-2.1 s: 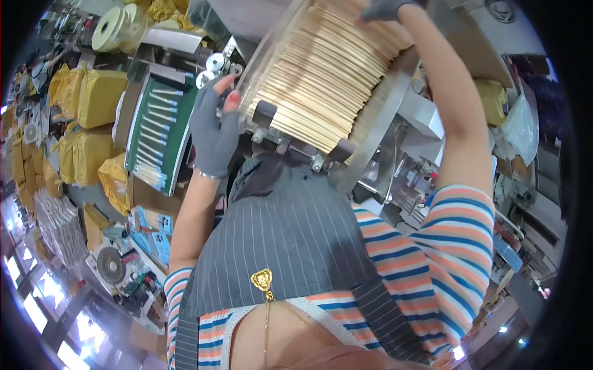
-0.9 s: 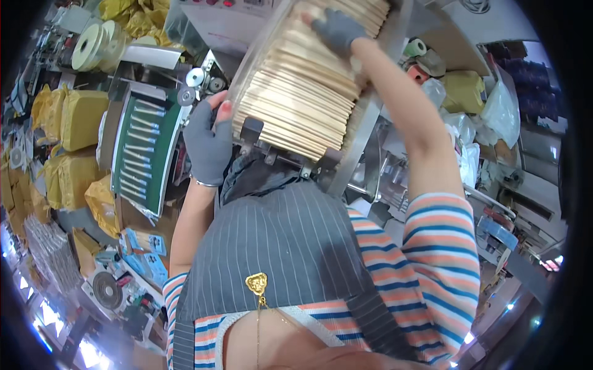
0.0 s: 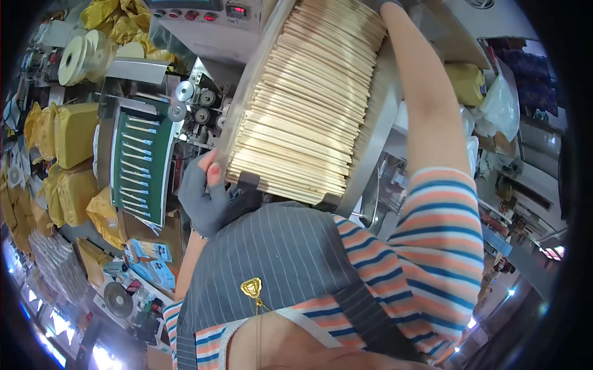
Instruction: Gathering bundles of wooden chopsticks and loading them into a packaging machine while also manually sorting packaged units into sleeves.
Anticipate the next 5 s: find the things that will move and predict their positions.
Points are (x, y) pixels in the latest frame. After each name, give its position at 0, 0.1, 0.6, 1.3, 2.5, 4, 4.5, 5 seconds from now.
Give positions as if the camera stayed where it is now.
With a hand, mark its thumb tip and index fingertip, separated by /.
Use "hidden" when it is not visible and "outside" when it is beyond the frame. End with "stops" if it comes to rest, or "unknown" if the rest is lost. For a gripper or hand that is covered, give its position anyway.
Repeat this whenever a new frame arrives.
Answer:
pile of bare wooden chopsticks: (306, 106) (297, 114) (292, 122) (303, 97) (300, 106) stops
few loose wooden chopsticks: hidden hidden hidden hidden hidden (177, 200) (187, 200) (169, 215)
left hand: (213, 166)/(212, 153) (209, 165)/(209, 152) (208, 157)/(208, 146) (212, 159)/(213, 146) (208, 159)/(209, 145) (174, 172)/(204, 158) (176, 180)/(200, 156) (157, 198)/(174, 183)
right hand: outside outside outside/(310, 10) (287, 160)/(292, 84) (393, 42)/(394, 40) (327, 97)/(331, 95) (325, 79)/(330, 73) (374, 23)/(380, 31)

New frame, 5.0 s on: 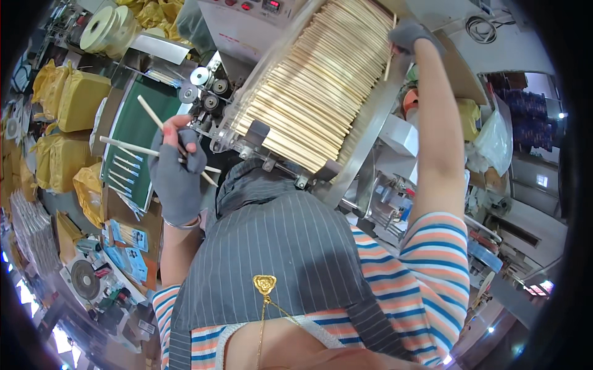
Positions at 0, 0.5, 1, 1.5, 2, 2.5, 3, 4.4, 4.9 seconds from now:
pile of bare wooden chopsticks: (315, 88) (311, 94) (313, 93) (325, 78) (322, 88) (334, 89) (334, 89) hidden hidden
few loose wooden chopsticks: (171, 148) (207, 125) (207, 114) (203, 112) (210, 107) (159, 169) (197, 227) (128, 243) hidden
left hand: (167, 125)/(188, 118) (213, 109)/(216, 109) (214, 107)/(219, 106) (212, 108)/(219, 107) (215, 107)/(220, 105) (163, 153)/(170, 146) (191, 215)/(202, 209) (197, 303)/(198, 295) (148, 272)/(151, 268)
right hand: (387, 40)/(391, 48) (368, 7)/(374, 7) (317, 46)/(339, 41) (275, 152)/(288, 87) (309, 74)/(304, 36) (327, 163)/(322, 144) (399, 96)/(392, 92) (125, 236)/(123, 235) (113, 203)/(110, 183)

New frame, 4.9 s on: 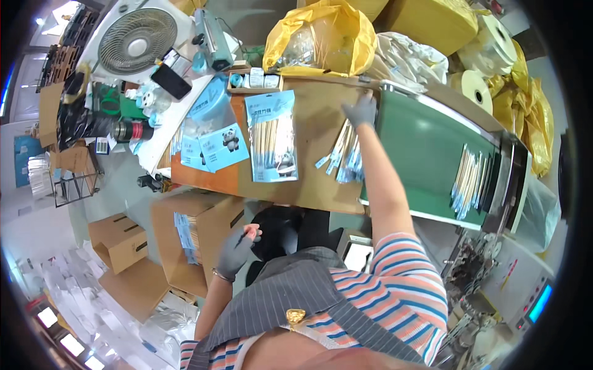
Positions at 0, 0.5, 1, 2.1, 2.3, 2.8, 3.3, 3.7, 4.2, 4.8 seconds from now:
bundle of wrapped chopsticks: (347, 153) (342, 132) (291, 156) (236, 242) (232, 233) (236, 235) (277, 237) (274, 251) (222, 213) (244, 178)
blue panda packaging bag: (215, 129) (215, 129) (215, 129) (218, 132) (221, 126) (239, 155) (271, 206) (272, 216) (254, 146) (275, 156)
left hand: (250, 231)/(254, 227) (305, 146)/(299, 143) (315, 143)/(315, 138) (226, 147)/(217, 144) (221, 141)/(216, 140) (241, 166)/(240, 164) (266, 226)/(266, 225) (257, 206)/(253, 199) (226, 157)/(224, 152) (264, 159)/(271, 159)
right hand: (339, 103)/(369, 93) (349, 131)/(378, 130) (316, 142)/(314, 137) (277, 196)/(278, 200) (275, 191)/(276, 195) (254, 191)/(251, 172) (280, 231)/(286, 227) (287, 219)/(290, 211) (285, 159)/(288, 155) (291, 154)/(287, 156)

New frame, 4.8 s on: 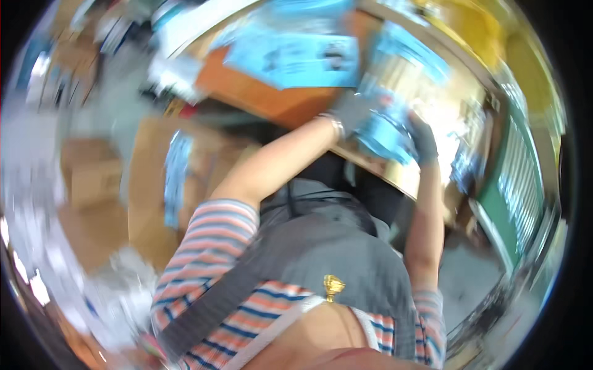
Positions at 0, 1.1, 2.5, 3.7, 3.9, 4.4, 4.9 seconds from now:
bundle of wrapped chopsticks: (471, 153) (471, 153) (471, 153) (471, 153) (471, 153) (449, 115) (450, 117)
left hand: (390, 100)/(381, 109) (158, 209)/(163, 206) (413, 87)/(407, 69) (411, 87)/(404, 70) (411, 86)/(405, 70) (411, 96)/(409, 78) (419, 102)/(417, 83)
right hand: (410, 115)/(397, 116) (305, 153)/(307, 143) (401, 171)/(431, 165) unknown

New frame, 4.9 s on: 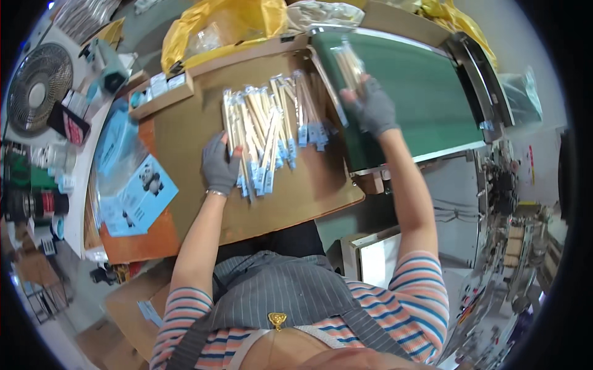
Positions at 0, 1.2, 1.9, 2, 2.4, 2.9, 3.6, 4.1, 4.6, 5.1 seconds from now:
bundle of wrapped chopsticks: (264, 134) (219, 210) (254, 262) (252, 261) (246, 259) (261, 258) (264, 265) (230, 168) (185, 163) (185, 163)
blue panda packaging bag: (137, 178) (137, 178) (143, 169) (143, 169) (167, 158) (235, 192) (247, 241) (223, 163) (185, 163) (185, 163)
left hand: (237, 146)/(226, 131) (236, 218)/(228, 174) (149, 192)/(142, 194) (143, 190)/(140, 192) (173, 203)/(171, 203) (232, 266)/(227, 265) (230, 281)/(227, 278) (160, 195)/(157, 188) (275, 293)/(270, 284) (465, 273)/(462, 267)
right hand: (346, 93)/(364, 76) (198, 210)/(203, 154) (219, 222)/(224, 228) (217, 222)/(219, 228) (195, 234)/(183, 213) (261, 256)/(254, 257) (281, 272)/(282, 261) (241, 215)/(247, 191) (436, 344)/(440, 327) (507, 319)/(516, 296)

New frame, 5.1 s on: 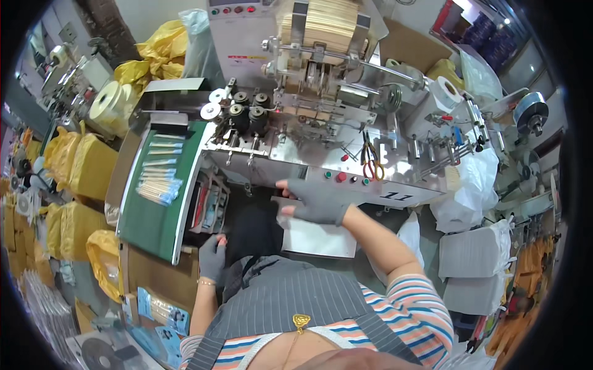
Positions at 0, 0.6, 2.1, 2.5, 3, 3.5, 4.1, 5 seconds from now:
pile of bare wooden chopsticks: (328, 23) (325, 2) (321, 70) (322, 66) (325, 16) (332, 9) (325, 51) (325, 14)
left hand: (224, 239)/(224, 236) (227, 134)/(229, 132) (274, 10)/(270, 17) (276, 10)/(271, 18) (279, 9)/(275, 19) (277, 11)/(272, 20) (270, 15)/(267, 23) (279, 11)/(275, 19)
right hand: (287, 211)/(281, 184) (327, 42)/(313, 8) (325, 6)/outside (314, 9)/outside (299, 20)/(314, 21) (326, 1)/(330, 5) (309, 2)/(320, 11) (322, 41)/(308, 13)

